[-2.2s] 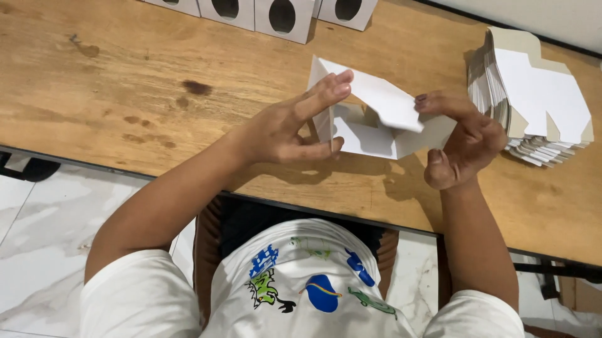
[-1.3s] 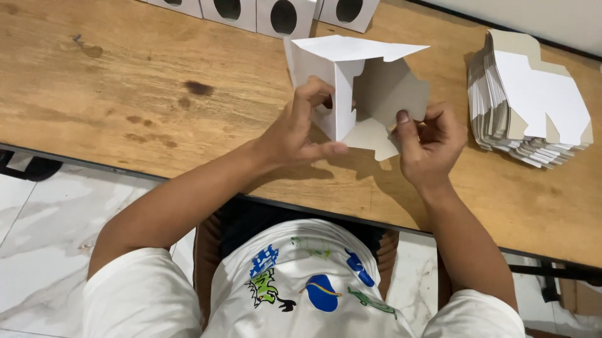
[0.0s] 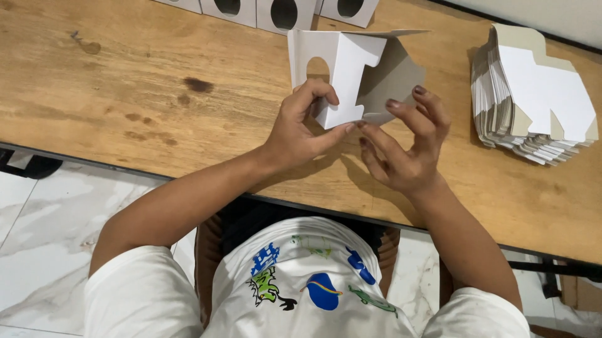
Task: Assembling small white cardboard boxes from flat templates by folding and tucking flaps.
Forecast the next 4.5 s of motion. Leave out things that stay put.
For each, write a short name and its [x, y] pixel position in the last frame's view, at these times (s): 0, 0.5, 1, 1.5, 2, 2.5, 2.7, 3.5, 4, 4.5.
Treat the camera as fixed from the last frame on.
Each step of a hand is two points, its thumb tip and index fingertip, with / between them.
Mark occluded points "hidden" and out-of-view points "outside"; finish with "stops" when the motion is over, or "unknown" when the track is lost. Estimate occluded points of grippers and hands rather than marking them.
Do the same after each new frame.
white cardboard box with oval window: [352, 75] [347, 64] [337, 64] [332, 69] [345, 79] [323, 67] [321, 62] [381, 96] [381, 111] [372, 119]
left hand: [351, 124]/[334, 104] [341, 112]/[328, 96] [344, 117]/[335, 108] [353, 137]/[341, 122] [355, 140]/[356, 128] [349, 127]/[343, 114] [345, 125]/[338, 111] [356, 175]/[376, 160] [354, 140]/[336, 129] [352, 132]/[332, 117]
right hand: [361, 136]/[362, 121] [351, 122]/[362, 98] [353, 111]/[354, 90] [360, 109]/[356, 88] [372, 120]/[360, 125] [349, 109]/[347, 117] [367, 96]/[364, 103] [442, 110]/[446, 85] [424, 116]/[422, 116] [381, 133]/[378, 141]

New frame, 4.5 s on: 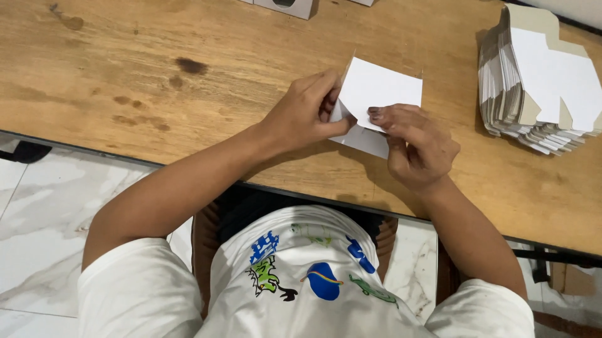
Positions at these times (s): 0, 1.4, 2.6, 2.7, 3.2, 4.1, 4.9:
white cardboard box with oval window: [378, 105] [369, 79] [356, 90] [359, 87] [355, 81] [365, 76] [395, 72]
left hand: [355, 119]/[336, 103] [342, 82]/[319, 52] [354, 114]/[341, 76] [351, 104]/[338, 71] [357, 113]/[344, 78] [358, 121]/[345, 84] [360, 121]/[343, 100]
right hand: [388, 121]/[385, 129] [379, 168]/[396, 132] [401, 111]/[405, 106] [420, 112]/[413, 104] [379, 119]/[398, 103] [400, 121]/[410, 93] [408, 122]/[439, 60]

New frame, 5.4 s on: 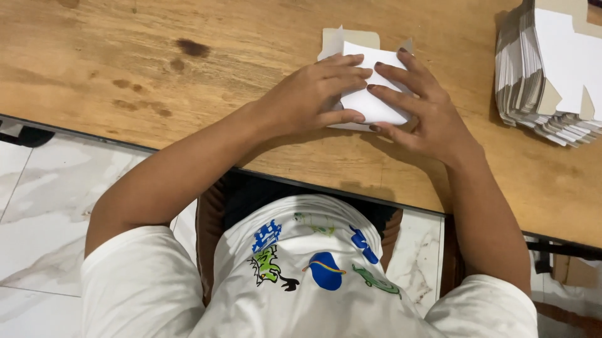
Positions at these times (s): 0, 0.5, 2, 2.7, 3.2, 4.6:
white cardboard box with oval window: [373, 88] [368, 83] [376, 74] [371, 83] [360, 74] [372, 80]
left hand: [362, 121]/[368, 87] [361, 112]/[362, 89] [355, 86]/[343, 35] [372, 118]/[356, 47] [373, 108]/[366, 84] [342, 43]/[336, 11]
right hand: [374, 125]/[371, 90] [375, 109]/[370, 94] [415, 99]/[418, 48] [379, 121]/[391, 95] [384, 100]/[374, 86] [396, 119]/[415, 82]

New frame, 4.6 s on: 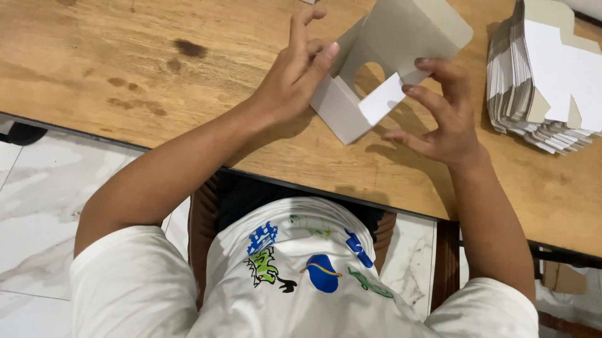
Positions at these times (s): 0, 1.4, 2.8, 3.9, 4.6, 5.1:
white cardboard box with oval window: [365, 84] [366, 84] [365, 86] [371, 81] [372, 74] [362, 102]
left hand: [336, 48]/[330, 16] [366, 110]/[343, 70] [365, 100]/[349, 91] [373, 124]/[350, 94] [365, 111]/[347, 76] [336, 78]/[353, 66]
right hand: [388, 124]/[407, 88] [363, 124]/[377, 97] [370, 114]/[371, 94] [385, 109]/[383, 112] [384, 105]/[388, 101] [430, 100]/[431, 82]

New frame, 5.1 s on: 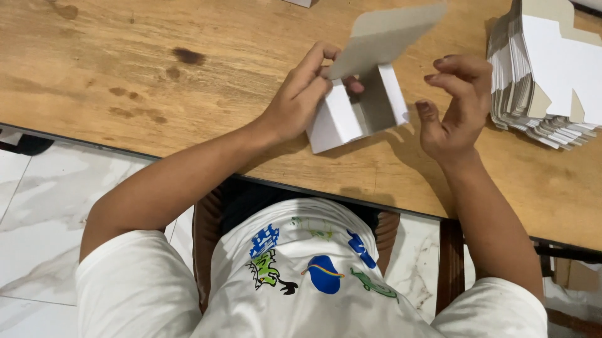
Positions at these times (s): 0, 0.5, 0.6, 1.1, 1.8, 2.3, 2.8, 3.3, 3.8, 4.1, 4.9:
white cardboard box with oval window: [357, 103] [348, 119] [348, 120] [360, 143] [351, 112] [353, 112] [348, 107] [349, 100] [333, 72] [332, 70] [341, 82]
left hand: [331, 80]/[348, 67] [343, 79]/[348, 67] [349, 88]/[346, 78] [315, 146]/[341, 120] [360, 134]/[361, 122] [361, 132]/[357, 129] [359, 119]/[358, 119] [331, 68]/[338, 71] [334, 95]/[337, 59] [331, 95]/[330, 64] [334, 106]/[342, 53]
right hand: [425, 99]/[426, 81] [389, 113]/[380, 106] [392, 114]/[381, 107] [392, 138]/[386, 120] [382, 127]/[382, 116] [373, 125]/[373, 118] [385, 106]/[385, 107] [368, 120]/[367, 84] [346, 85]/[337, 60] [346, 83]/[339, 59] [354, 113]/[335, 87]

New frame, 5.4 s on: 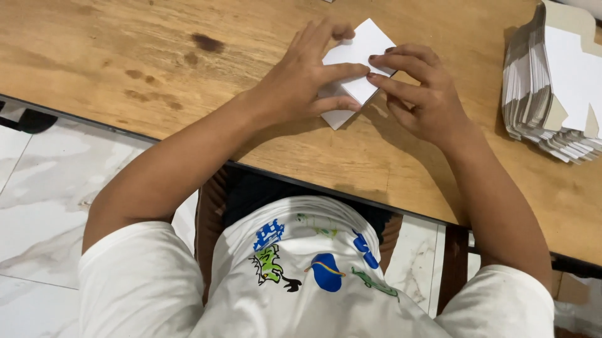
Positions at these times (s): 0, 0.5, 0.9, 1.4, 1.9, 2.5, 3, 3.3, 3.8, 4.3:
white cardboard box with oval window: [357, 71] [357, 62] [346, 67] [345, 63] [348, 69] [365, 44] outside outside outside outside
left hand: [361, 106]/[367, 71] [364, 89]/[363, 86] [348, 55]/[341, 58] [358, 92]/[350, 83] [346, 52]/[340, 53] [323, 61]/[340, 39] [341, 6]/outside [337, 18]/outside [329, 29]/outside [383, 61]/[386, 50]
right hand: [388, 80]/[369, 77] [388, 74]/[374, 69] [376, 87]/[370, 71] [373, 78]/[374, 80] [389, 87]/[382, 72] [387, 70]/[377, 36] [393, 4]/outside [398, 20]/outside [394, 2]/outside [441, 43]/[466, 7]

